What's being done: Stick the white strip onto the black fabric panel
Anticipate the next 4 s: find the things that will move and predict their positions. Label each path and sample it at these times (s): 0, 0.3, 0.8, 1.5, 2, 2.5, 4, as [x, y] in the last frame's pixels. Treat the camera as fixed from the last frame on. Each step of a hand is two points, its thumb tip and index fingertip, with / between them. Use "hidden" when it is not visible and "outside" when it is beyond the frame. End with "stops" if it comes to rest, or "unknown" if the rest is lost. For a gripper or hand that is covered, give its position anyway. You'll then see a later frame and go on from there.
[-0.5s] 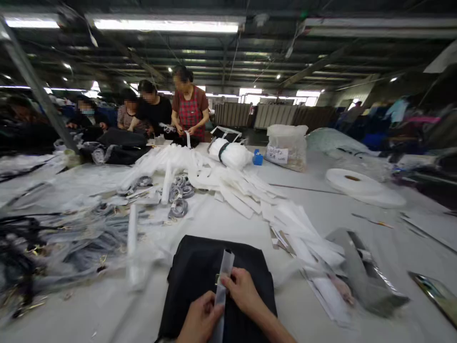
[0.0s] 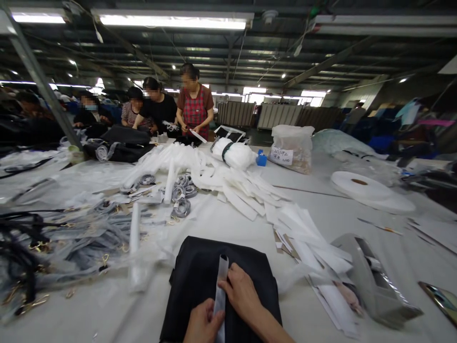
translucent white strip: [221, 293] [222, 295] [221, 297] [223, 287] [224, 283] stops
left hand: [224, 308]/[217, 318] [226, 314]/[219, 321] [226, 326]/[215, 330] [225, 289]/[224, 300] [222, 288]/[219, 293] [220, 286]/[216, 283] [219, 295]/[215, 306]
right hand: [222, 281]/[223, 285] [224, 285]/[228, 289] [223, 294]/[226, 285] [221, 270]/[224, 271] [223, 278]/[225, 281] [223, 277]/[225, 285] [220, 272]/[224, 282]

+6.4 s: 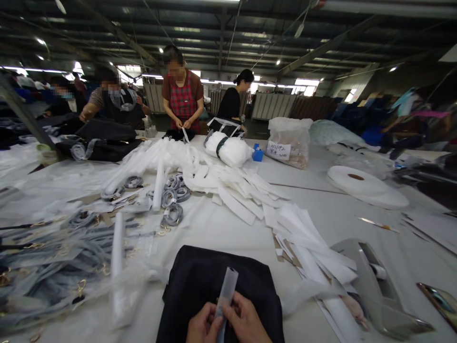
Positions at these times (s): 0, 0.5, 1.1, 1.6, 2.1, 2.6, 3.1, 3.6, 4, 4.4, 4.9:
translucent white strip: [225, 301] [227, 304] [222, 305] [225, 305] [222, 304] [220, 308] [218, 312] [216, 313] [218, 313] [217, 322] [217, 316]
left hand: [222, 313]/[224, 317] [223, 316]/[225, 317] [221, 317]/[222, 313] [222, 319]/[222, 330] [221, 315]/[216, 330] [215, 325]/[211, 335] [216, 331]/outside [211, 336]/[210, 306] outside/[218, 320] [214, 339]/outside [214, 337]/outside
right hand: [221, 303]/[220, 304] [225, 298]/[222, 301] [218, 311]/[216, 312] [219, 319]/[219, 310] [219, 301]/[219, 303] [224, 309]/[224, 311] [222, 296]/[225, 308] [219, 298]/[221, 280] [229, 297]/[221, 286] [229, 307]/[215, 302] [233, 293]/[234, 283]

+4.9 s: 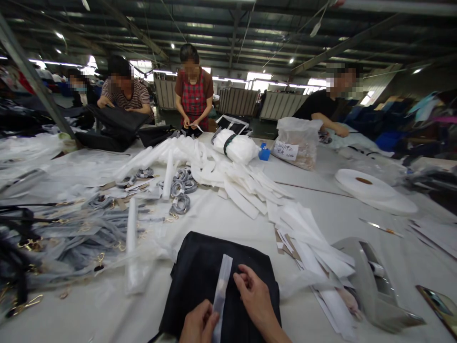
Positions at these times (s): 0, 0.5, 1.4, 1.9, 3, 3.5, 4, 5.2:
black fabric bag panel: [216, 285] [216, 285] [216, 285] [216, 285] [221, 291] [224, 289] [224, 289] [223, 294]
clear plastic sleeve: hidden [155, 252] [155, 252] [155, 252] [155, 252] [154, 247] hidden [131, 258]
left hand: [218, 309]/[212, 322] [216, 309]/[212, 318] [215, 312]/[215, 288] [214, 314]/[217, 306] [179, 292]/[171, 277] [178, 247]/[178, 251] unknown
right hand: [236, 273]/[236, 267] [223, 284]/[226, 295] [236, 305]/[217, 284] [246, 297]/[228, 281] [237, 298]/[233, 274] [221, 307]/[216, 281] [221, 309]/[217, 282] [225, 280]/[216, 235]

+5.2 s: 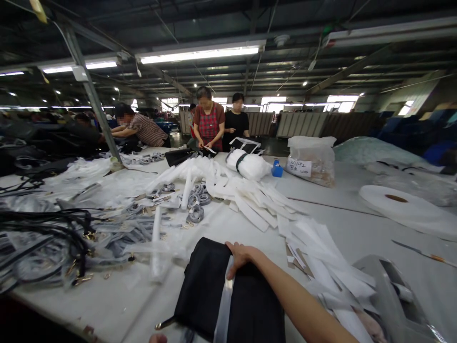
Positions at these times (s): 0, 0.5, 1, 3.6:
translucent white strip: [226, 297] [229, 291] [231, 284] [252, 282]
black fabric bag panel: [228, 295] [229, 292] [229, 289] [234, 287]

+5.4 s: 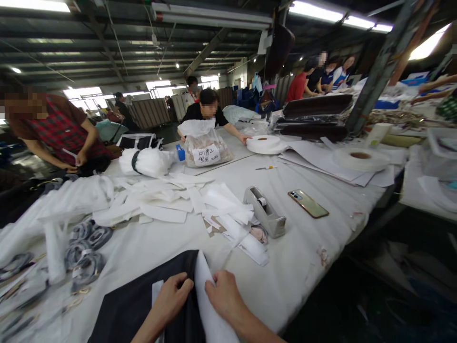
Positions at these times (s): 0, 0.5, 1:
black fabric bag panel: [154, 305] [149, 311] [141, 333]
long white foam sheet: [211, 307] [214, 315] [208, 324]
left hand: [190, 279]/[183, 285] [192, 280]/[189, 284] [179, 320]/[185, 290]
right hand: [213, 282]/[211, 287] [203, 271]/[204, 276] [200, 270]/[202, 273]

